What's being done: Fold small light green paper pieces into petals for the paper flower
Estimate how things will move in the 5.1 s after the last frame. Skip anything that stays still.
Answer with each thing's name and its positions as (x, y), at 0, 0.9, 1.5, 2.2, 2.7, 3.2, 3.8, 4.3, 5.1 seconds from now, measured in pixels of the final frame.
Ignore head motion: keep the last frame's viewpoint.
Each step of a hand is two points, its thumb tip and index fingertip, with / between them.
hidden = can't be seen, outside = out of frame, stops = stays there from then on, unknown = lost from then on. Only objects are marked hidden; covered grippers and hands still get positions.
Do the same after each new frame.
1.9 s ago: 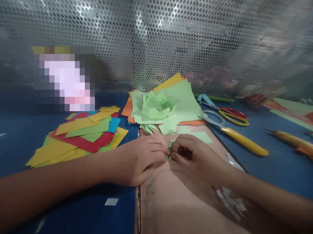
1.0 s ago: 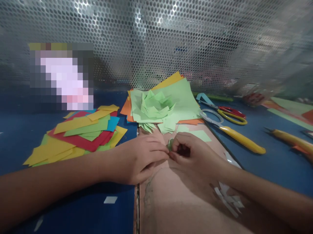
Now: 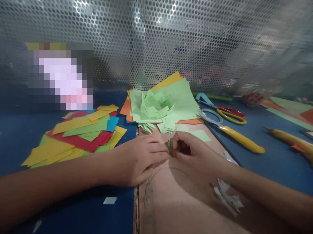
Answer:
small light green folded paper piece: (170, 147) (169, 147) (170, 148) (170, 151) (169, 152) (171, 154) (172, 154) stops
left hand: (161, 165)/(171, 162) (161, 167)/(172, 160) (158, 170)/(173, 164) (164, 185)/(174, 168) (165, 183)/(175, 169) (165, 180)/(174, 164) (165, 182)/(176, 165) stops
right hand: (177, 153)/(178, 152) (176, 151)/(175, 149) (181, 143)/(176, 141) (180, 148)/(171, 144) (175, 147)/(174, 150) (174, 147)/(172, 149) (173, 146)/(171, 149) (174, 146)/(169, 148) (174, 148)/(169, 151)

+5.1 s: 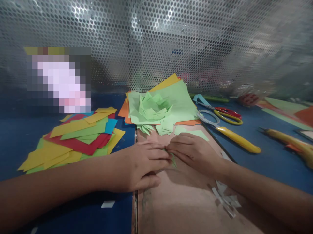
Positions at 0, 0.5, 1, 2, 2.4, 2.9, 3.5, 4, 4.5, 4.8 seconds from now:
left hand: (162, 183)/(174, 168) (162, 181)/(173, 166) (162, 182)/(173, 168) (161, 180)/(171, 166) (162, 179)/(171, 166) (161, 180)/(172, 167) (161, 179)/(174, 166) (159, 178)/(172, 156) (158, 162)/(166, 154) (157, 164)/(166, 154)

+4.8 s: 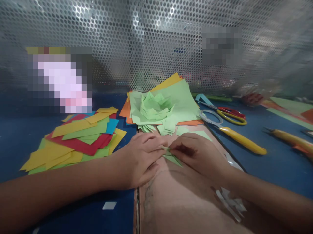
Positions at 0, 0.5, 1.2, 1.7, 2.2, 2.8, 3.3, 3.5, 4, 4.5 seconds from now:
left hand: (159, 165)/(168, 155) (161, 165)/(172, 156) (161, 165)/(171, 158) (161, 165)/(170, 160) stops

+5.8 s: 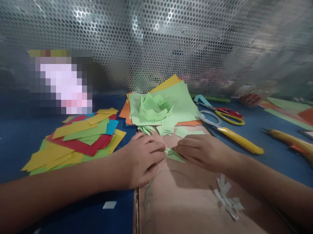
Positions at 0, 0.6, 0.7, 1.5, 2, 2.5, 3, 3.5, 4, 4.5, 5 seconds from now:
small light green folded paper piece: (172, 155) (171, 155) (171, 155) (169, 154) (170, 155) (169, 150) stops
left hand: (161, 165)/(168, 160) (160, 165)/(168, 160) (161, 164)/(169, 160) (154, 161)/(168, 156) (159, 163)/(170, 161) (158, 162)/(168, 161) (158, 162)/(167, 161) (157, 162)/(168, 162) (157, 163)/(169, 160) stops

